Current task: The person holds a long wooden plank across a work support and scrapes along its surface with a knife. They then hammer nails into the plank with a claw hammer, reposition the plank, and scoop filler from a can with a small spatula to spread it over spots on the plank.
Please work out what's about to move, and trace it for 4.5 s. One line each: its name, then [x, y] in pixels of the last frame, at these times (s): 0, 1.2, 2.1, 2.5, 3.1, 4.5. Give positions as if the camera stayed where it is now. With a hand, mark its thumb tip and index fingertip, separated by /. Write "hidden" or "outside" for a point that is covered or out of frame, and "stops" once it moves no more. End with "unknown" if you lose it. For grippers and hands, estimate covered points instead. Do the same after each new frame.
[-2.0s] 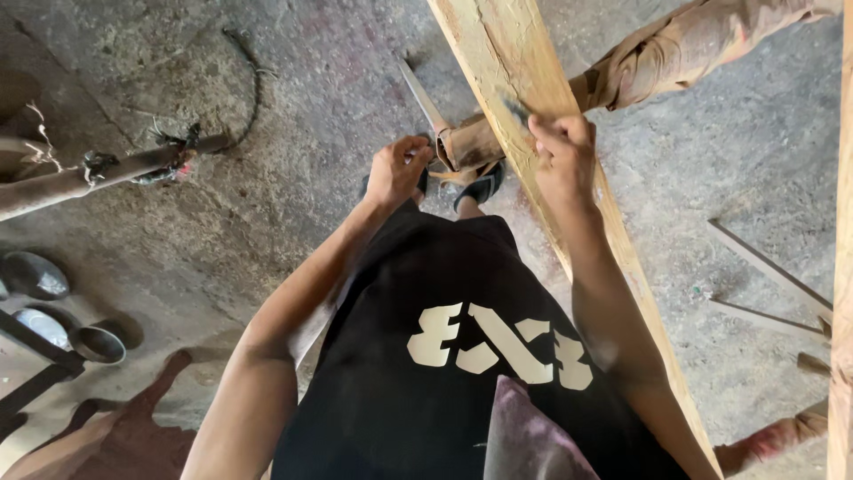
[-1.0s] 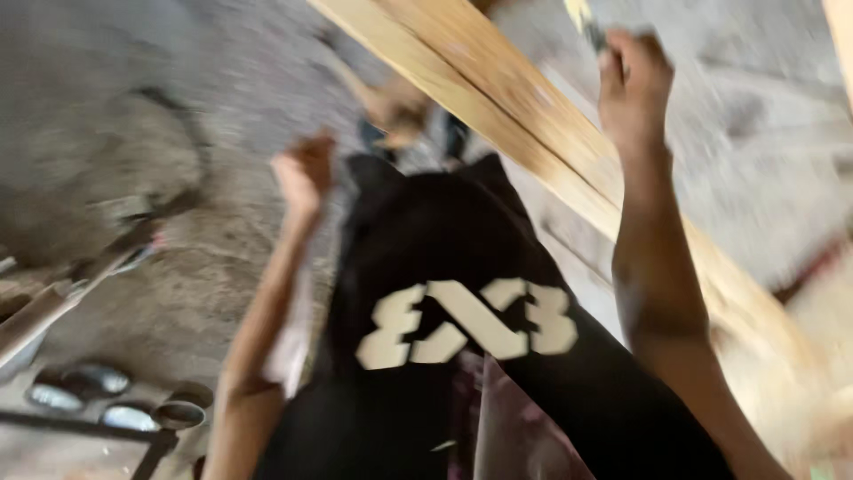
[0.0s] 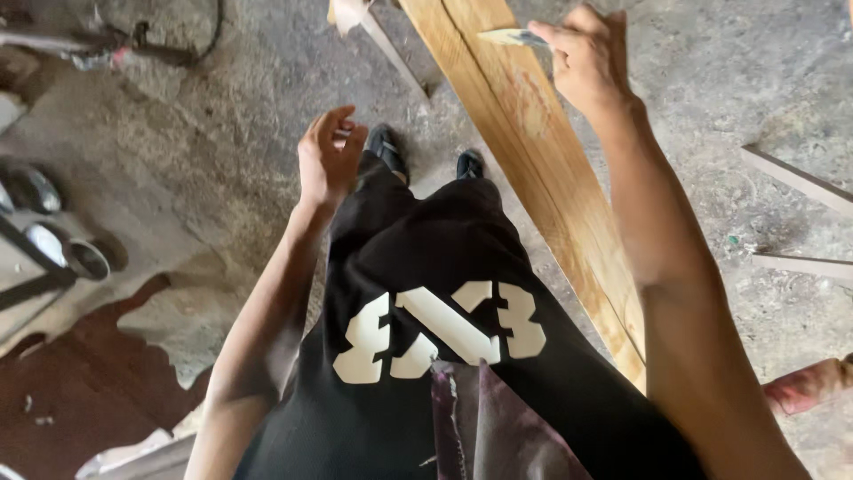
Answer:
long wooden plank: [553, 167] [553, 167] [520, 168] [535, 155] [544, 109] [547, 116]
small dark-handled knife: [522, 37] [534, 135] [592, 292] [508, 314] [606, 307] [585, 307]
left hand: [359, 128]/[350, 108] [359, 153]/[350, 128] [465, 146]/[489, 143] [476, 128]/[488, 125] [501, 78]/[527, 76] [497, 79]/[520, 81]
right hand: [560, 42]/[536, 34] [566, 140]/[541, 130] [584, 322]/[599, 305] [486, 325]/[497, 320] [582, 294]/[607, 311] [575, 319]/[584, 312]

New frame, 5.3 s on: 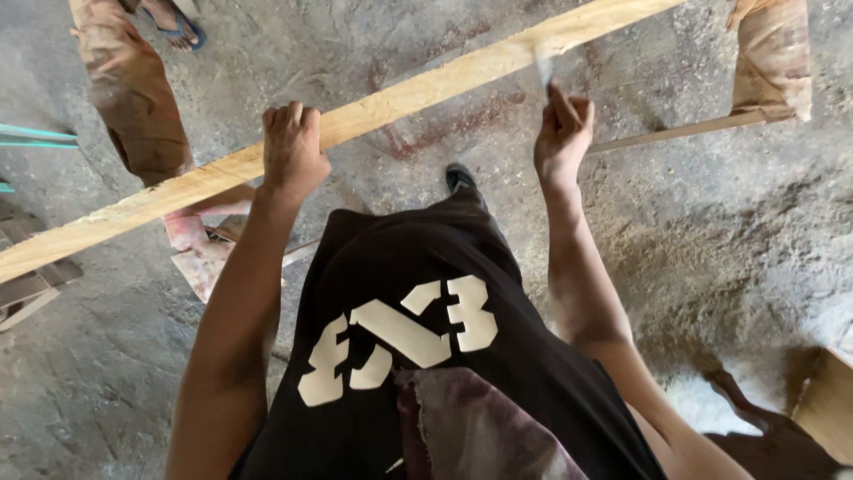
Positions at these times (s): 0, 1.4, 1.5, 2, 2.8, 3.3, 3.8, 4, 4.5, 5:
long wooden plank: [407, 97] [388, 98] [395, 91] [394, 95] [400, 97] [393, 104] [391, 108] [396, 106] [403, 104] [404, 105]
small dark-handled knife: [548, 77] [512, 64] [506, 88] [534, 87] [570, 57] [552, 72] [552, 80] [539, 83] [583, 48] [563, 54]
left hand: [314, 145]/[316, 124] [301, 139]/[303, 118] [300, 134]/[301, 113] [307, 138]/[309, 119] [310, 143]/[311, 124] [304, 152]/[306, 131] [305, 150]/[307, 130] [307, 150]/[308, 129] [311, 149]/[311, 130] [316, 147]/[315, 126]
right hand: [555, 96]/[554, 80] [513, 75]/[509, 89] [506, 87]/[510, 105] [551, 107]/[540, 83] [589, 59]/[577, 53] [573, 77]/[555, 70] [561, 80]/[554, 77] [563, 81]/[553, 78] [601, 61]/[587, 49] [590, 57]/[578, 47]

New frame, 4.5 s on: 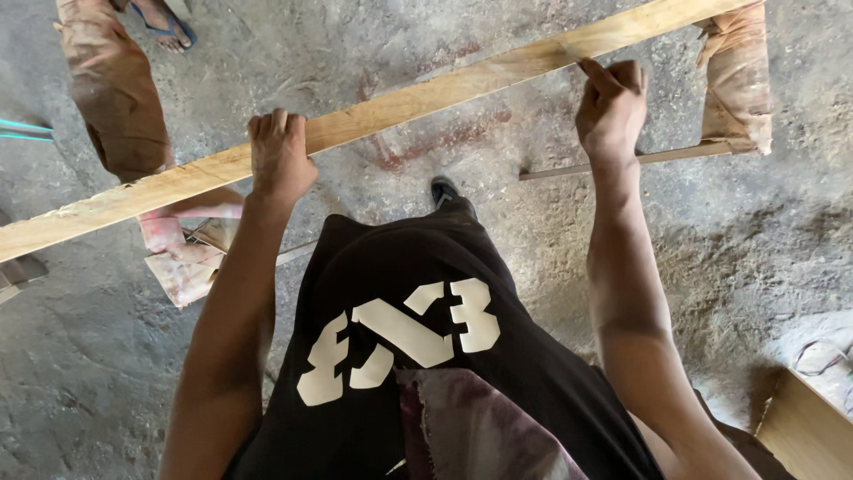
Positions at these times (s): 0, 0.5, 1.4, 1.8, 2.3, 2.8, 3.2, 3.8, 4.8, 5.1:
long wooden plank: [403, 104] [405, 104] [298, 152] [298, 163] [296, 181] [144, 262] stops
small dark-handled knife: [578, 61] [559, 67] [480, 104] [462, 100] [458, 113] [367, 187] [318, 235] [252, 285] [234, 258] [231, 257]
left hand: [301, 148]/[303, 129] [307, 146]/[307, 125] [311, 143]/[307, 109] [344, 149]/[335, 128] [374, 185]/[367, 167] [289, 269]/[273, 250] [134, 294]/[92, 290] [170, 156]/[141, 124] [175, 153]/[153, 123] [177, 153]/[158, 126]
right hand: [596, 75]/[583, 63] [586, 70]/[574, 60] [503, 124]/[486, 107] [488, 117]/[469, 105] [476, 124]/[463, 115] [362, 187]/[352, 178] [326, 246]/[315, 226] [259, 288]/[256, 290] [235, 266]/[239, 264] [234, 268]/[237, 266]

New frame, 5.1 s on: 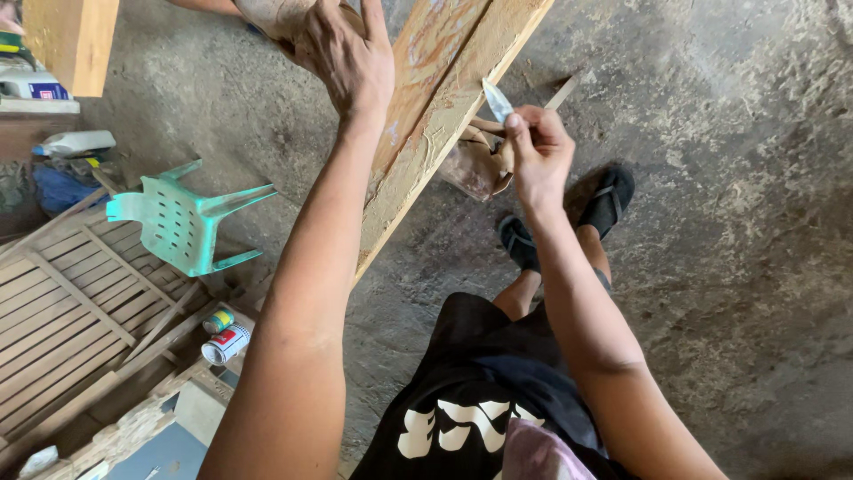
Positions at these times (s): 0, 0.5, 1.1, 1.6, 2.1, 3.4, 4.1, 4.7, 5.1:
small dark-handled knife: [501, 108] [497, 117] [526, 103] [571, 34] [665, 17] outside outside outside outside
left hand: outside outside outside outside outside [385, 235]/[383, 239] [497, 103]/[453, 93] [550, 170]/[521, 164] [562, 189]/[540, 182]
right hand: [514, 118]/[514, 119] [505, 123]/[504, 123] [535, 99]/[538, 106] [577, 26]/[572, 40] [682, 45]/[689, 8] outside outside outside outside

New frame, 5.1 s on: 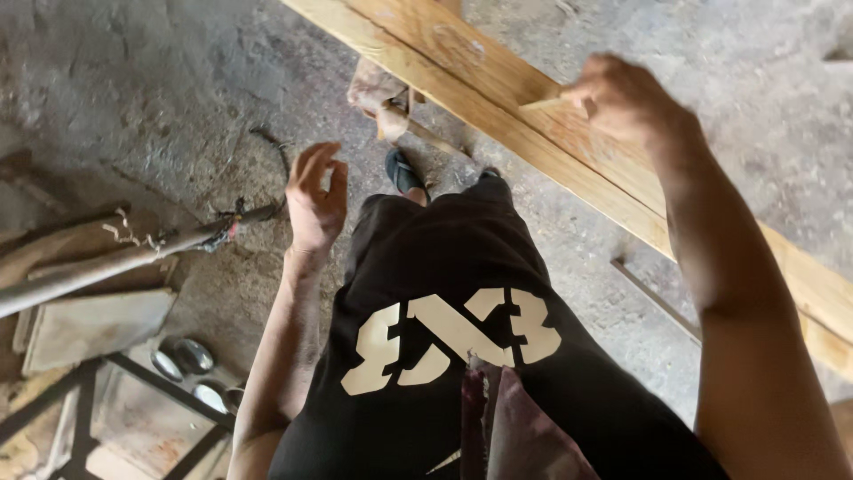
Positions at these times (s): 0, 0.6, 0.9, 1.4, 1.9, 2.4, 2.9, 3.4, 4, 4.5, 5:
long wooden plank: [613, 157] [613, 157] [613, 157] [613, 157] [613, 157] [613, 157] [613, 157] [613, 157] [491, 108] [470, 94] [476, 121]
small dark-handled knife: [552, 103] [501, 52] [509, 62] [534, 57] [488, 104] [466, 91] [440, 102] [373, 131] [368, 163] [371, 171] [374, 175]
left hand: [337, 163]/[338, 149] [327, 184]/[328, 179] [322, 195]/[320, 184] [297, 175]/[294, 163] [283, 113]/[274, 132] [245, 55]/[223, 18] outside outside outside outside outside
right hand: [595, 113]/[572, 109] [524, 71]/[512, 61] [539, 67]/[527, 57] [541, 67]/[532, 55] [500, 122]/[494, 105] [473, 108]/[471, 89] [445, 123]/[446, 106] [370, 156]/[375, 138] [360, 187]/[367, 171] [364, 194]/[371, 179] [367, 198]/[375, 182]

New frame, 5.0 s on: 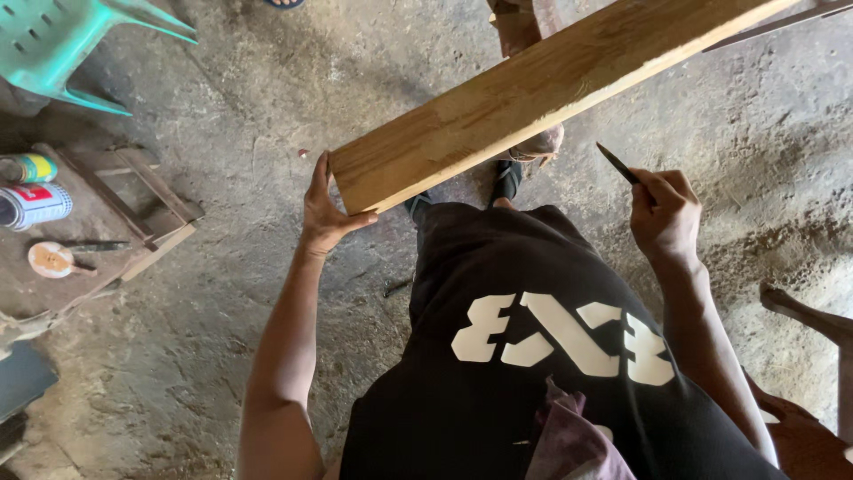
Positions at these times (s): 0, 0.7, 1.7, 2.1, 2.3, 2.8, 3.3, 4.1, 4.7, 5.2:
long wooden plank: [566, 77] [548, 44] [546, 43] [546, 44] [561, 32] [574, 17] [568, 13] outside stops
small dark-handled knife: [622, 168] [584, 87] [534, 79] [530, 64] [548, 64] [541, 48] [514, 83] [525, 68] [553, 46] [558, 39]
left hand: [383, 215]/[325, 144] [345, 155]/[330, 126] [346, 147]/[337, 124] [352, 140]/[347, 123] [356, 137]/[348, 120] [359, 121]/[359, 114] [362, 118]/[321, 101] [358, 117]/[325, 97] [356, 121]/[323, 103] [350, 120]/[321, 101]
right hand: [639, 185]/[634, 169] [603, 109]/[595, 94] [562, 96]/[548, 82] [558, 84]/[538, 67] [577, 77]/[561, 67] [564, 84]/[550, 65] [541, 95]/[525, 85] [523, 92]/[510, 90] [583, 55]/[567, 44] [573, 59]/[557, 49]

